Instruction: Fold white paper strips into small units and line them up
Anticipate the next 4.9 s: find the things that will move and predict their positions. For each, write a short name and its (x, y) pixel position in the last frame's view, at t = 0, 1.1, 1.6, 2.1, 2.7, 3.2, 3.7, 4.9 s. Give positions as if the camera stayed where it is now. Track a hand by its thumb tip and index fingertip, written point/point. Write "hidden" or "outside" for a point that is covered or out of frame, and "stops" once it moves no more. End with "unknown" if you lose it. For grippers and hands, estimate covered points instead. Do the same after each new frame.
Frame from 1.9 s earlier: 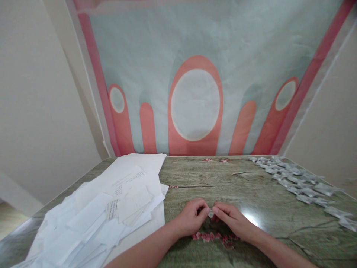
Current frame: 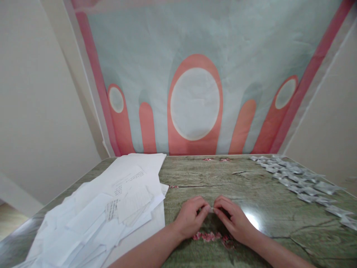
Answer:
left hand: (209, 209)/(210, 214) (206, 206)/(208, 207) (208, 210)/(211, 210) (209, 210)/(211, 211) (206, 206)/(208, 207) (209, 208)/(212, 208) (208, 205)/(209, 206) (209, 206)/(208, 208)
right hand: (216, 210)/(216, 215) (217, 206)/(214, 207) (215, 208)/(214, 211) (215, 210)/(212, 212) (218, 203)/(216, 206) (215, 208)/(214, 211) stops

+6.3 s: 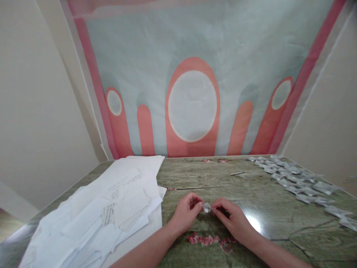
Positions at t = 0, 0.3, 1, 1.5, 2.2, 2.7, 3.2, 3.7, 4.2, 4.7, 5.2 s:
small folded white paper unit: (207, 208) (207, 208) (208, 208) (208, 208) (208, 209) (211, 207) (209, 208) (240, 179) (327, 204) (327, 206) (328, 207)
right hand: (214, 210)/(213, 213) (215, 209)/(213, 212) (215, 207)/(214, 210) (214, 209)/(213, 210) (214, 213)/(211, 211) (219, 209)/(217, 210) (217, 208)/(215, 211) (252, 180)/(248, 181) (328, 202)/(321, 201) (329, 205)/(322, 203) (334, 204)/(326, 201)

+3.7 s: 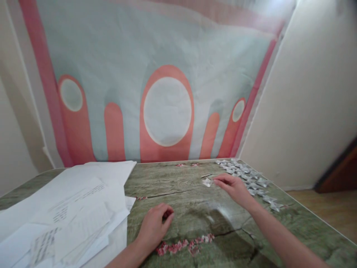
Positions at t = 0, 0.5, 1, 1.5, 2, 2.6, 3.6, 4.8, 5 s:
small folded white paper unit: (208, 182) (265, 196) (265, 198) (265, 198) hidden hidden hidden hidden hidden
white paper slip with printed text: (88, 221) (88, 221) (88, 221) (88, 221) (88, 221) (85, 225) (155, 235) (176, 218) (175, 219)
left hand: (171, 215)/(173, 216) (171, 215)/(173, 217) (172, 216)/(173, 217) (172, 216)/(173, 217) (166, 228)/(169, 221) (99, 237)/(95, 220) (158, 210)/(159, 221) (174, 224)/(177, 225) (172, 224)/(176, 216)
right hand: (216, 182)/(214, 183) (265, 195)/(262, 194) (266, 197)/(262, 195) (268, 196)/(264, 194) (224, 220)/(219, 216) (195, 227)/(190, 225) (195, 222)/(188, 209) (190, 214)/(188, 219) (188, 213)/(187, 219)

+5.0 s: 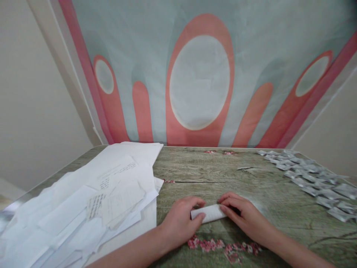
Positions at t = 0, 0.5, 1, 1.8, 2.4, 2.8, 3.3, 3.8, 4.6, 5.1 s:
white paper slip with printed text: (209, 214) (208, 213) (208, 212) (208, 211) (207, 211) (207, 211) (207, 210) (208, 209) (209, 210) (209, 204)
left hand: (203, 216)/(208, 208) (217, 244)/(220, 224) (215, 247)/(218, 223) (228, 266)/(216, 218) (227, 266)/(217, 218) (228, 265)/(216, 218) (227, 262)/(216, 217) (226, 253)/(215, 219) (227, 252)/(215, 219) (223, 242)/(214, 212)
right hand: (222, 207)/(221, 214) (221, 208)/(221, 214) (222, 207)/(222, 211) (223, 206)/(221, 206) (222, 214)/(216, 209) (225, 216)/(218, 210) (224, 221)/(216, 215) (223, 223)/(216, 219) (230, 232)/(220, 219) (229, 221)/(216, 210)

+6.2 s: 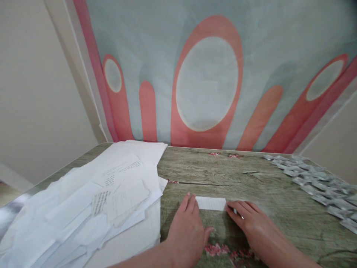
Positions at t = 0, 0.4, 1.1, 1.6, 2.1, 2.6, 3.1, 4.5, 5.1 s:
white paper slip with printed text: (211, 203) (210, 203) (212, 199) (212, 208) (212, 211) (212, 207) (208, 197) (207, 198) (207, 201)
left hand: (212, 228)/(199, 207) (212, 228)/(198, 208) (203, 217)/(209, 195) (201, 216)/(207, 205) (201, 215)/(207, 206) (207, 219)/(207, 215) (203, 205)/(201, 216) (222, 238)/(217, 206) (220, 234)/(215, 208)
right hand: (240, 220)/(225, 210) (227, 206)/(217, 194) (219, 210)/(214, 207) (221, 211)/(210, 207) (223, 210)/(213, 211) (223, 210)/(214, 213) (217, 197)/(222, 205) (217, 196)/(213, 190) (217, 197)/(215, 196)

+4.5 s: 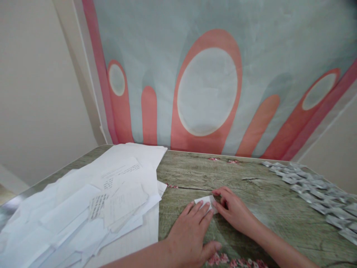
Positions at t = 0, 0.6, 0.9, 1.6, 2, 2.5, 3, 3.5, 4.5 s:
right hand: (217, 202)/(212, 196) (217, 203)/(214, 202) (217, 203)/(215, 203) (224, 204)/(213, 202) (226, 207)/(215, 205) (225, 208)/(215, 204) (225, 210)/(210, 204) (225, 209)/(210, 203) (217, 216)/(208, 212)

